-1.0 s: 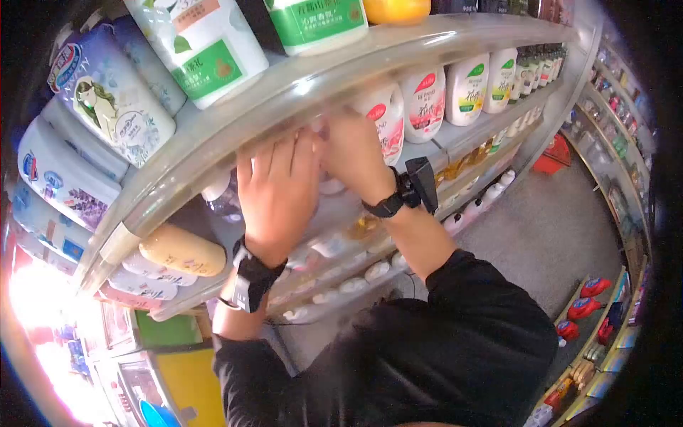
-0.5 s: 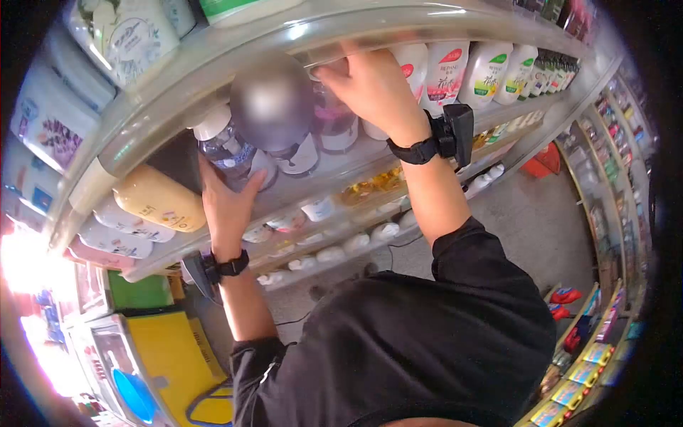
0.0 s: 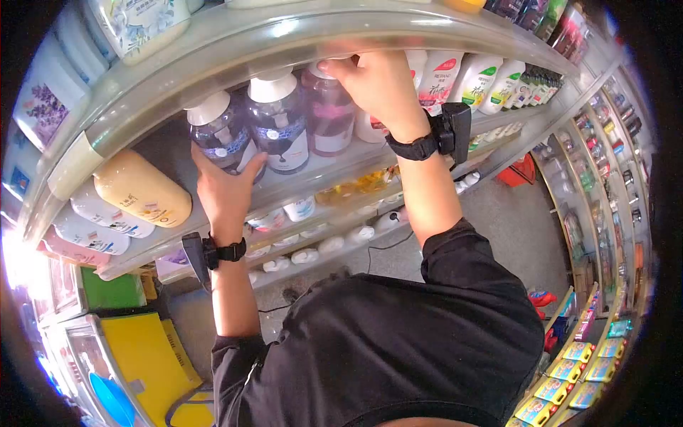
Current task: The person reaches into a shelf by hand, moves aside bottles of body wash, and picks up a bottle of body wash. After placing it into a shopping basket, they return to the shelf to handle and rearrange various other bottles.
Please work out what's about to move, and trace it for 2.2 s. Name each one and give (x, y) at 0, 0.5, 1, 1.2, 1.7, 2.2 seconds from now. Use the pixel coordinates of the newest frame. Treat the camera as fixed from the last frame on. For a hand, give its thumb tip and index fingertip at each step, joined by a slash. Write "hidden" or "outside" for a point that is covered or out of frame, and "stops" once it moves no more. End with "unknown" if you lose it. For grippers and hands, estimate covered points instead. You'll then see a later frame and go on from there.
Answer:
dark purple bottle with white cap: (279, 124) (279, 124) (277, 127) (278, 128) (276, 126) (234, 150)
translucent pink bottle with white cap: (329, 110) (332, 113) (332, 136) stops
left hand: (263, 156)/(196, 141) (262, 158)/(196, 143) (262, 158)/(196, 143) (262, 157)/(196, 141) (264, 158)/(193, 147) (254, 186)/(192, 162)
right hand: (325, 63)/(326, 44) (328, 77)/(347, 37) (264, 107)/(267, 60) (263, 102)/(268, 62) (259, 99)/(251, 58) (227, 126)/(219, 74)

